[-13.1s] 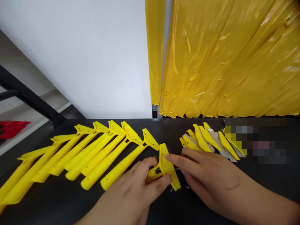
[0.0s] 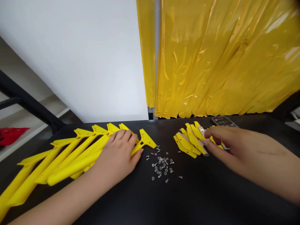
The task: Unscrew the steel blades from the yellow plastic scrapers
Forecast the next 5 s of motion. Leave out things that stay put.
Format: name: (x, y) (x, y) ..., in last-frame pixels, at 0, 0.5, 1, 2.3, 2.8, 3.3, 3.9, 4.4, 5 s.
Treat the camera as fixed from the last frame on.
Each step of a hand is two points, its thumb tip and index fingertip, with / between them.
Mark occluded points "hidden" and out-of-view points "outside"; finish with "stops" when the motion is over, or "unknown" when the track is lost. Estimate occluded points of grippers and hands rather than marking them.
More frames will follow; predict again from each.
yellow scraper handle: (134, 151) (127, 153) (143, 169) hidden (143, 174) (143, 176) (144, 178) (160, 192) (155, 186)
yellow blade clamp plate: (195, 139) (195, 139) (194, 134) (189, 146) (197, 155) (211, 170) (211, 170) hidden hidden
steel scraper blade: hidden hidden hidden hidden hidden (195, 126) (177, 162) (179, 177) (175, 176)
left hand: (142, 147)/(139, 144) (136, 149)/(133, 141) (151, 164)/(151, 164) unknown
right hand: (207, 143)/(206, 143) (196, 144)/(192, 136) (194, 136)/(192, 127) (189, 151)/(182, 138) unknown

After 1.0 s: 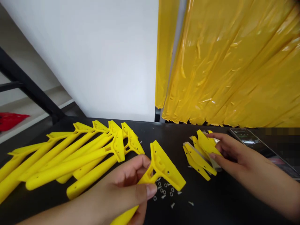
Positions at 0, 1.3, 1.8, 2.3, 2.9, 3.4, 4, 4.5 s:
yellow scraper handle: (143, 186) hidden (142, 194) (141, 198) (143, 203) outside (156, 216) (148, 212)
yellow blade clamp plate: (207, 146) (204, 163) (219, 180) (253, 220) (253, 220) hidden hidden hidden
steel scraper blade: hidden hidden hidden (213, 138) (189, 185) (195, 216) (185, 207) outside
right hand: (211, 150)/(207, 138) (202, 169)/(193, 149) unknown

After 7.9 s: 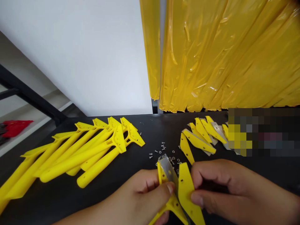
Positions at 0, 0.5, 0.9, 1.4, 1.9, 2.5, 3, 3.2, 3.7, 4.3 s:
yellow scraper handle: (162, 211) (165, 210) (165, 212) (164, 209) (160, 205) (160, 210) (166, 218) (160, 214) (140, 192) (137, 194)
yellow blade clamp plate: (188, 194) (185, 191) (183, 194) (180, 189) (177, 184) (176, 189) (180, 200) (175, 178) (153, 158) (151, 156)
steel scraper blade: (172, 178) (172, 176) (171, 179) (182, 179) (178, 181) (183, 185) (189, 192) (177, 164) (155, 148) (153, 146)
left hand: (182, 181)/(172, 207) (184, 201)/(181, 214) (185, 200)/(182, 213) (190, 201)/(186, 211) (184, 189)/(182, 201) (182, 188)/(182, 206) (169, 210)/(175, 175) (177, 182)/(156, 146) (159, 154)/(156, 180) (157, 154)/(155, 181)
right hand: (184, 196)/(195, 208) (180, 194)/(185, 202) (179, 196)/(182, 205) (178, 190)/(195, 212) (182, 190)/(191, 197) (182, 182)/(188, 196) (185, 220)/(193, 217) (191, 185)/(194, 194) (196, 166)/(183, 166) (194, 157)/(180, 147)

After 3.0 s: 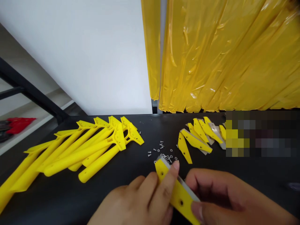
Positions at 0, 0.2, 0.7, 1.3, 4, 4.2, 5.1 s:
yellow scraper handle: (162, 209) (156, 205) (138, 186) (136, 187) (136, 184) (136, 182) (137, 179)
yellow blade clamp plate: (176, 194) (171, 174) (151, 155) (150, 153) (150, 151) stops
steel scraper blade: (184, 186) (174, 161) (154, 146) (152, 144) (153, 143) stops
small silver screw: hidden hidden hidden hidden hidden (173, 153) (177, 145)
left hand: (165, 203)/(172, 171) (173, 176)/(154, 144) (157, 151)/(153, 175) (155, 151)/(152, 176) (154, 147)/(150, 172) (152, 147)/(149, 170) (154, 146)/(150, 169)
right hand: (179, 210)/(187, 209) (186, 179)/(188, 188) (192, 164)/(180, 164) (191, 155)/(178, 146) unknown

